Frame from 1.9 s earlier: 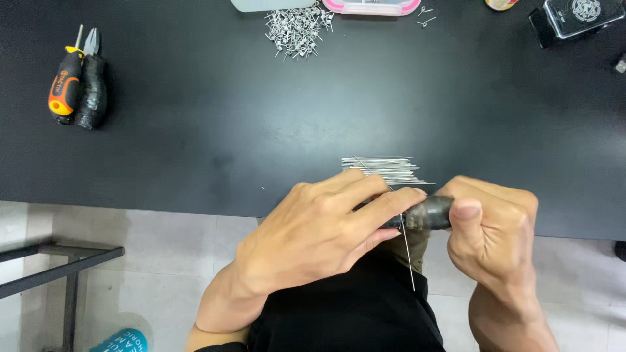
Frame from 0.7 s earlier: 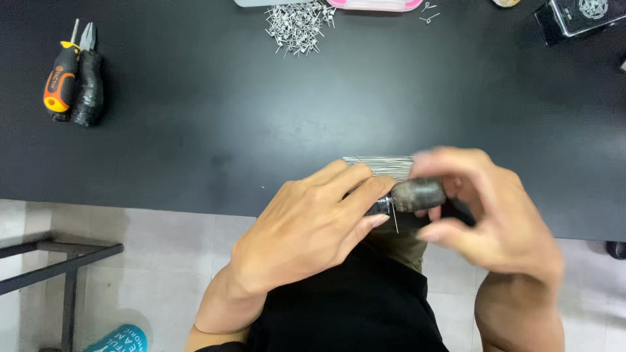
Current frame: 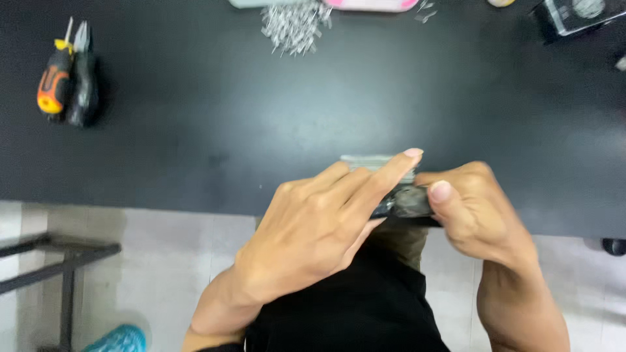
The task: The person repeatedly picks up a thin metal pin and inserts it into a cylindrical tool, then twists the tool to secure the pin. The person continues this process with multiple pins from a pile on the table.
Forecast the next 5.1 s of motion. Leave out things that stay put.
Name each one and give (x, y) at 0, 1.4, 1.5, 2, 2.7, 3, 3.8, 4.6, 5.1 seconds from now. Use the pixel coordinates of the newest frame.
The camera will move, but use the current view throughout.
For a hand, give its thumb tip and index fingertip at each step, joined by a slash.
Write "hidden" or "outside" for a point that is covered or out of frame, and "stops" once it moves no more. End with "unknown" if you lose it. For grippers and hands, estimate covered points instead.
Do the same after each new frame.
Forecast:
black-handled tool with metal rod: (376, 207) (273, 134) (292, 153) (346, 230) (348, 234) (347, 233) (353, 206) (372, 224) (369, 211)
gray-brown cylindrical winding tool: (415, 200) (455, 185) (459, 182) (490, 203) (471, 197) (470, 197) (435, 210) (424, 219) (415, 200)
thin metal pin: hidden hidden hidden (397, 239) (394, 232) (393, 232) (391, 176) (403, 259) (391, 231)
left hand: (373, 211)/(408, 156) (290, 142)/(275, 59) (317, 165)/(317, 98) (363, 251)/(407, 214) (367, 258)/(396, 237) (366, 257)/(394, 236) (383, 223)/(388, 186) (389, 236)/(407, 196) (380, 220)/(393, 182)
right hand: (433, 183)/(451, 213) (415, 164)/(412, 169) (417, 162)/(414, 167) (430, 211)/(429, 211) (417, 207)/(416, 206) (416, 206)/(414, 207) (418, 228)/(448, 208) (457, 206)/(437, 230) (416, 243)/(423, 182)

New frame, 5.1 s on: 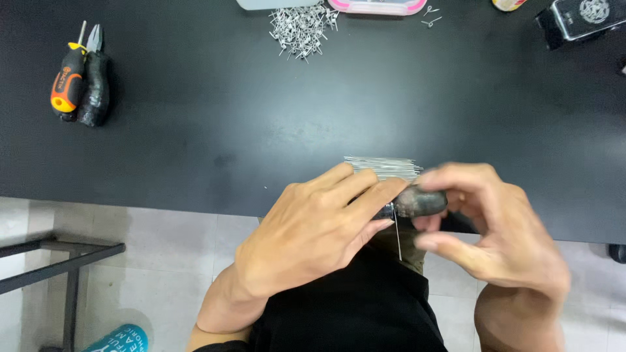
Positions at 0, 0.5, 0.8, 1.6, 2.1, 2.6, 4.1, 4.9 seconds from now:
black-handled tool with metal rod: (376, 212) (382, 209) (374, 208) (363, 209) (357, 203) (340, 192) (375, 244) (383, 222)
gray-brown cylindrical winding tool: (421, 201) (424, 199) (418, 197) (431, 205) (470, 178) (467, 177) (453, 221) (436, 207)
thin metal pin: (397, 232) (400, 206) (394, 214) (389, 209) (385, 202) (368, 191) hidden hidden
bundle of straight metal pins: (383, 169) (383, 169) (383, 169) (383, 169) (383, 169) (383, 169) (383, 169) (390, 153)
left hand: (386, 221)/(400, 183) (391, 221)/(423, 162) (384, 221)/(408, 156) (389, 236)/(400, 147) (382, 212)/(383, 195) (360, 201)/(361, 184) (402, 258)/(397, 243) (410, 232)/(402, 219)
right hand: (421, 244)/(429, 184) (454, 178)/(441, 215) (419, 217)/(419, 188) (426, 223)/(435, 182) (434, 162)/(445, 158) (431, 158)/(441, 164) (433, 208)/(463, 142) (411, 190)/(434, 130)

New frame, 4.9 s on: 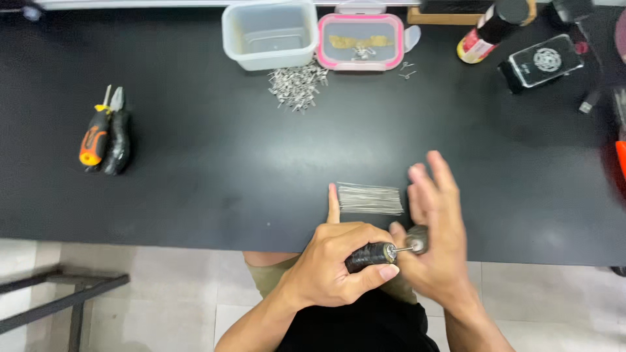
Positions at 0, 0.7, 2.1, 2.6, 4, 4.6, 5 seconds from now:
black-handled tool with metal rod: (370, 256) (287, 214) (322, 251) (336, 268) (343, 261) (350, 250) (355, 252)
gray-brown cylindrical winding tool: (417, 241) (414, 210) (469, 227) (451, 236) (426, 221) (406, 247) (405, 249)
thin metal pin: hidden hidden (388, 242) (381, 265) (382, 240) (378, 221) (375, 226)
left hand: (392, 266)/(387, 253) (307, 214)/(307, 204) (342, 267)/(361, 237) (356, 294)/(382, 258) (364, 274)/(382, 250) (373, 263)/(379, 230) (378, 268)/(379, 235)
right hand: (396, 224)/(410, 173) (381, 201)/(386, 198) (411, 223)/(417, 226) (401, 241)/(400, 242) (433, 225)/(422, 212) (400, 260)/(406, 254) (400, 266)/(419, 241)

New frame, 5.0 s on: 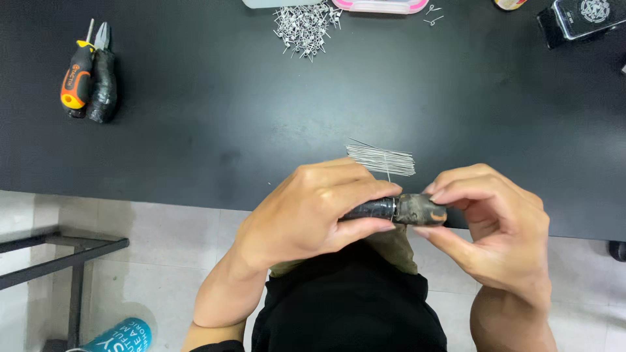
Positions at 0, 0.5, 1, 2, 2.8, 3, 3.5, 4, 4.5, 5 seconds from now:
black-handled tool with metal rod: (368, 209) (383, 213) (384, 207) (376, 205) (358, 202) (349, 192) (280, 116) (316, 163) (310, 171) (349, 218)
gray-brown cylindrical winding tool: (422, 210) (424, 207) (426, 197) (420, 199) (463, 174) (458, 174) (445, 181) (471, 175) (473, 171) (473, 193)
thin metal pin: (390, 184) (400, 210) (397, 206) (395, 200) (384, 201) (380, 189) hidden hidden hidden hidden
left hand: (392, 227)/(395, 192) (392, 228)/(426, 152) (386, 214)/(408, 183) (384, 220)/(403, 146) (379, 213)/(381, 193) (368, 202)/(374, 183) (287, 126)/(277, 44) (340, 175)/(355, 142) (334, 183)/(350, 150) (367, 241)/(399, 206)
right hand: (414, 228)/(438, 202) (425, 217)/(417, 194) (463, 172)/(413, 196) (418, 210)/(408, 195) (428, 156)/(440, 155) (427, 156)/(435, 159) (400, 182)/(414, 142) (423, 154)/(422, 157) (420, 158)/(421, 160) (417, 196)/(416, 198)

